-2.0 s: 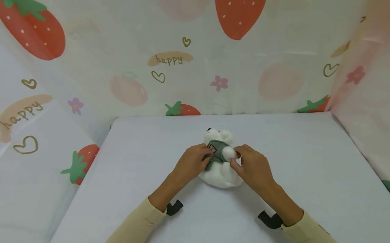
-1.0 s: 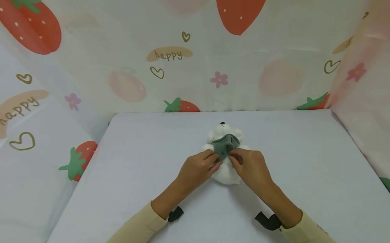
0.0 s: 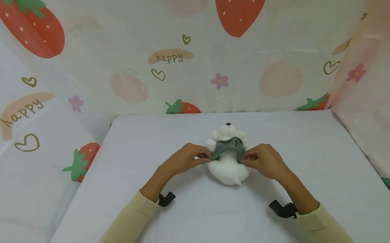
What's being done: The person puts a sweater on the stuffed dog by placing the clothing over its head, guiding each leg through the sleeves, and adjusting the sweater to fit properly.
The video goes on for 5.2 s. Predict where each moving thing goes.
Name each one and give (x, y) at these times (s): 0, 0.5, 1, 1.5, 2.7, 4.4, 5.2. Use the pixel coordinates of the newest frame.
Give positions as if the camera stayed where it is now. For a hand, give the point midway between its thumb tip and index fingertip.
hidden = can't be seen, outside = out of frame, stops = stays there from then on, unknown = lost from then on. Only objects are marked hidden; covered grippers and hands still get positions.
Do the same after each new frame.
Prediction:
small green sweater: (229, 148) (229, 150) (227, 153) (227, 150) (224, 148) (224, 144) (225, 140)
left hand: (206, 159) (204, 163) (201, 163) (201, 151) (223, 137) (214, 138) (215, 134)
right hand: (237, 160) (242, 162) (245, 167) (242, 147) (237, 153) unknown

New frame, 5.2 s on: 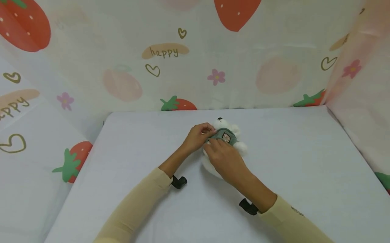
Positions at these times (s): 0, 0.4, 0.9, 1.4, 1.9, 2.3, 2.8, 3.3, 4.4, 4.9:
small green sweater: (222, 138) (219, 140) (223, 139) (225, 139) (224, 141) (226, 146) (226, 147) (228, 145) hidden (219, 133)
left hand: (212, 131) (198, 139) (210, 151) (208, 156) (199, 153) (194, 155) (196, 157) (204, 140) (208, 144) (210, 146)
right hand: (207, 148) (216, 149) (226, 148) (228, 149) (230, 153) (236, 155) (238, 162) (241, 141) (228, 142) (222, 139)

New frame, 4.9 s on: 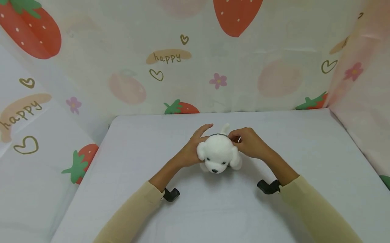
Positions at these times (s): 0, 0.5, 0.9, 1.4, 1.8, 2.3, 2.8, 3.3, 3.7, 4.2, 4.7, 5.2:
left hand: (212, 148) (213, 151) (214, 152) (211, 152) (213, 152) (212, 150) (207, 149) (201, 159) (199, 156) (205, 154) (207, 159) (201, 143)
right hand: (223, 141) (226, 139) (224, 137) (230, 144) (233, 156) (230, 157) (218, 149) (218, 148) (219, 145) (227, 153) (229, 160) (230, 139)

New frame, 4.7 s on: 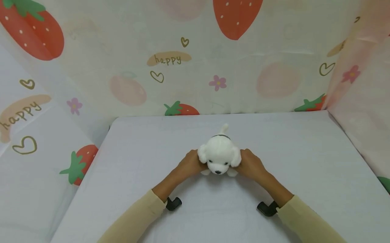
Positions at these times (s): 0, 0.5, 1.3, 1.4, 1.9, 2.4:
left hand: (207, 160) (201, 144) (203, 143) (203, 142) (202, 146) unknown
right hand: (229, 161) (229, 140) (225, 145) stops

